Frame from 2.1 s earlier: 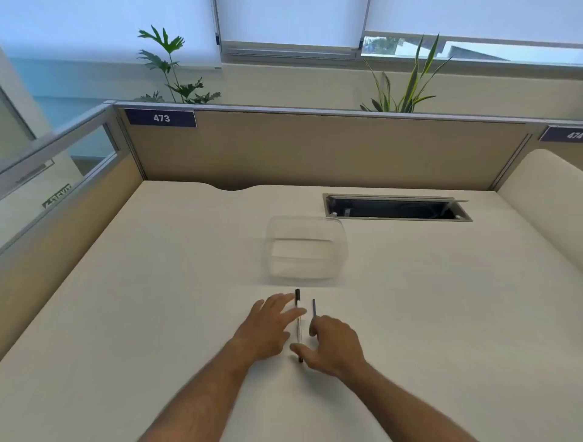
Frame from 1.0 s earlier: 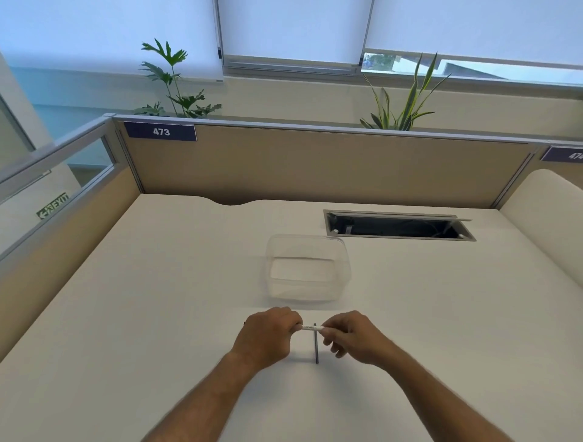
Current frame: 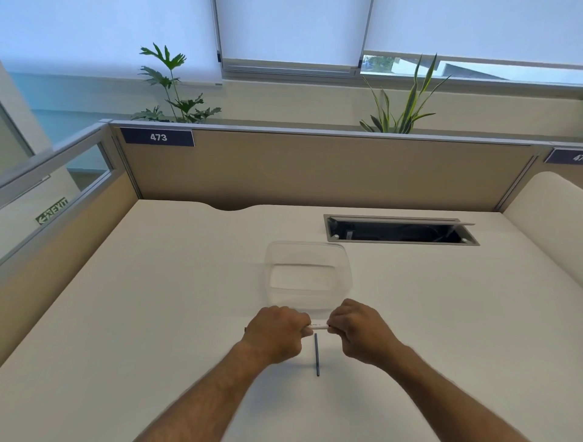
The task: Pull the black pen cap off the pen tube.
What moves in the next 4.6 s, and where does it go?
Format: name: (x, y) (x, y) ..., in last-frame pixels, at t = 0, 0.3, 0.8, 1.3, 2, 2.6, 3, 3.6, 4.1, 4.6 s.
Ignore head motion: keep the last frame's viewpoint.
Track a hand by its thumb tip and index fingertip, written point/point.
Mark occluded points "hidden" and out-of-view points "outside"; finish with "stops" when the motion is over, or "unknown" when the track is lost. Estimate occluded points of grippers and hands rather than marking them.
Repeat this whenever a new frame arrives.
white pen barrel with black end: (301, 327) (311, 335) (298, 328) (294, 324) (295, 326) (294, 323) (293, 327) (292, 328) (296, 329) (294, 324)
left hand: (307, 324)/(300, 327) (309, 329)/(308, 346) (313, 328)/(300, 330) (312, 324)/(302, 326) (312, 321)/(306, 324) (311, 321)/(304, 324) (312, 324)/(304, 328) (311, 325)/(303, 329) (322, 335)/(319, 323) (317, 322)/(311, 324)
right hand: (336, 329)/(333, 333) (337, 334)/(334, 338) (337, 327)/(336, 333) (330, 329)/(329, 327) (335, 333)/(336, 331) (329, 321)/(329, 325) (328, 330)/(333, 323) (331, 324)/(332, 331) (337, 329)/(335, 327) (329, 328)/(327, 315)

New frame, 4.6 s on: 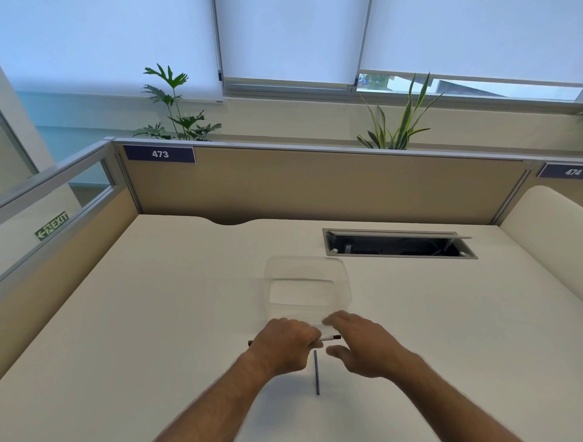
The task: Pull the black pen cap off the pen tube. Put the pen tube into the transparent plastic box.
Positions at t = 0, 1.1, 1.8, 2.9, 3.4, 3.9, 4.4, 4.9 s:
white pen barrel with black end: (293, 341) (292, 341) (290, 343) (285, 339) (285, 339) (280, 338) (289, 327) (288, 327)
black pen cap: (336, 337) (333, 340) (335, 343) (330, 340) (333, 341) (336, 336) (361, 355) (361, 358)
left hand: (316, 339)/(310, 341) (322, 342)/(320, 337) (318, 343)/(323, 345) (317, 339)/(320, 339) (317, 341)/(319, 340) (314, 335)/(311, 337) (305, 316)/(303, 319) (293, 308)/(296, 311)
right hand: (328, 345)/(327, 331) (336, 339)/(330, 341) (341, 343)/(340, 348) (322, 350)/(323, 316) (326, 355)/(325, 321) (337, 338)/(334, 335) (363, 371)/(365, 370) (349, 360)/(362, 361)

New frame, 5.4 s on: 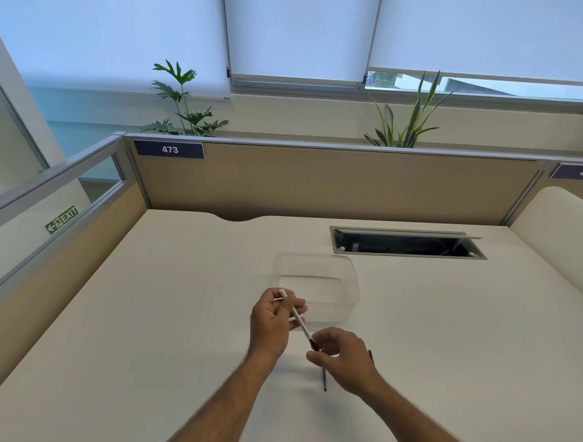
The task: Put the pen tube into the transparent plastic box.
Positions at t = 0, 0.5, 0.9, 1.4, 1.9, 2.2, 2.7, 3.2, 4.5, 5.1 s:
white pen barrel with black end: (299, 320) (317, 323) (316, 328) (307, 324) (309, 337) (310, 336) (308, 340) (309, 332) (310, 328) (308, 328)
left hand: (288, 296)/(290, 296) (295, 320)/(297, 335) (289, 339)/(287, 330) (283, 354)/(265, 325) (283, 353)/(264, 323) (283, 353)/(264, 321) (283, 354)/(264, 322) (283, 353)/(264, 322) (284, 355)/(266, 330) (283, 354)/(264, 324)
right hand: (308, 355)/(313, 342) (332, 317)/(332, 312) (319, 321)/(319, 303) (312, 324)/(309, 313) (312, 329)/(312, 311) (313, 329)/(311, 310) (312, 331)/(306, 320) (314, 329)/(312, 311) (316, 327)/(314, 310) (317, 323)/(315, 307)

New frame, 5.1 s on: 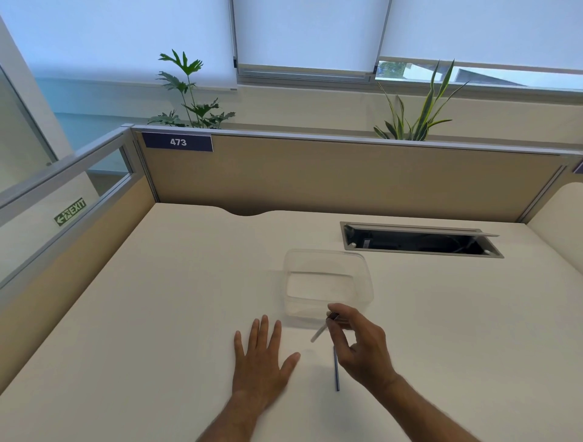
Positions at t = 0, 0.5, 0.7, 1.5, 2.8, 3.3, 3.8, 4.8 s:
white pen barrel with black end: (322, 328) (322, 332) (321, 340) (318, 336) (355, 302) (335, 329) (337, 338) (309, 335)
thin blue pen tube: hidden hidden hidden (310, 352) (308, 334) (317, 317) (336, 323) (337, 297)
left hand: (295, 353)/(275, 322) (295, 352)/(275, 319) (295, 352)/(275, 319) (311, 366)/(303, 342) (314, 340)/(315, 337) (327, 322)/(330, 318) (340, 327)/(345, 320) (316, 323)/(312, 317)
right hand: (332, 324)/(330, 307) (329, 329)/(327, 312) (326, 334)/(323, 315) (327, 330)/(324, 313) (374, 308)/(388, 304) (352, 342)/(362, 334) (331, 320)/(331, 316) (338, 280)/(336, 273)

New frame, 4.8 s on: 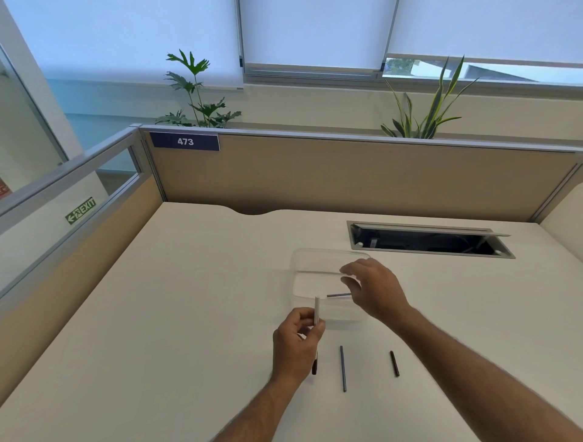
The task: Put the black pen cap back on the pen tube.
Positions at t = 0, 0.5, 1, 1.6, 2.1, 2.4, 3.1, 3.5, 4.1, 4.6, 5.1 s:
white pen barrel with black end: (316, 334) (315, 334) (317, 338) (318, 333) (325, 335) (324, 335) (324, 337) (325, 336) (328, 338) (321, 337) (320, 338)
thin blue pen tube: (343, 368) (343, 368) (349, 370) (373, 300) (373, 302) (373, 301) (372, 302) (372, 304) (364, 311) hidden hidden
left hand: (323, 323)/(319, 316) (321, 321)/(319, 317) (324, 324)/(322, 320) (330, 327)/(332, 317) (335, 331)/(336, 318) (335, 331)/(336, 319) (335, 330)/(336, 318) (336, 331)/(338, 319) (338, 330)/(342, 318) (332, 333)/(336, 323) (331, 334)/(336, 325)
right hand: (345, 280)/(343, 272) (335, 352)/(353, 353) (357, 373)/(358, 371) (367, 306)/(367, 297) (367, 305)/(370, 297) (365, 306)/(370, 297) (366, 307)/(368, 298) (366, 308)/(369, 302) (354, 321)/(355, 313) (388, 341)/(396, 338) (390, 376)/(405, 380)

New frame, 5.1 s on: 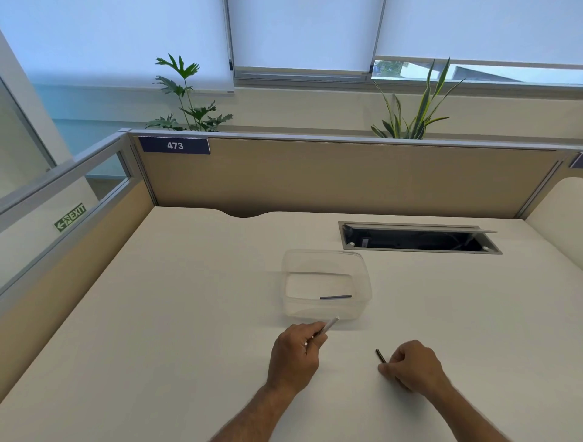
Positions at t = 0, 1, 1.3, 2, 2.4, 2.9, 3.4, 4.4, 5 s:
black pen cap: (383, 360) (358, 333) (358, 335) (358, 338) (359, 340) (360, 343) (357, 341) hidden (363, 342)
left hand: (323, 334)/(328, 325) (323, 337)/(331, 329) (322, 338)/(329, 330) (332, 345)/(335, 335) (332, 348)/(337, 342) (336, 347)/(338, 339) (330, 343)/(334, 342) (336, 343)/(336, 341) (340, 342)/(342, 336)
right hand: (382, 373)/(396, 376) (363, 339)/(361, 330) (362, 340)/(360, 333) (356, 347)/(355, 338) (357, 349)/(356, 352) (355, 327)/(367, 368) (357, 347)/(353, 340) (359, 341)/(354, 347) (360, 324)/(365, 365)

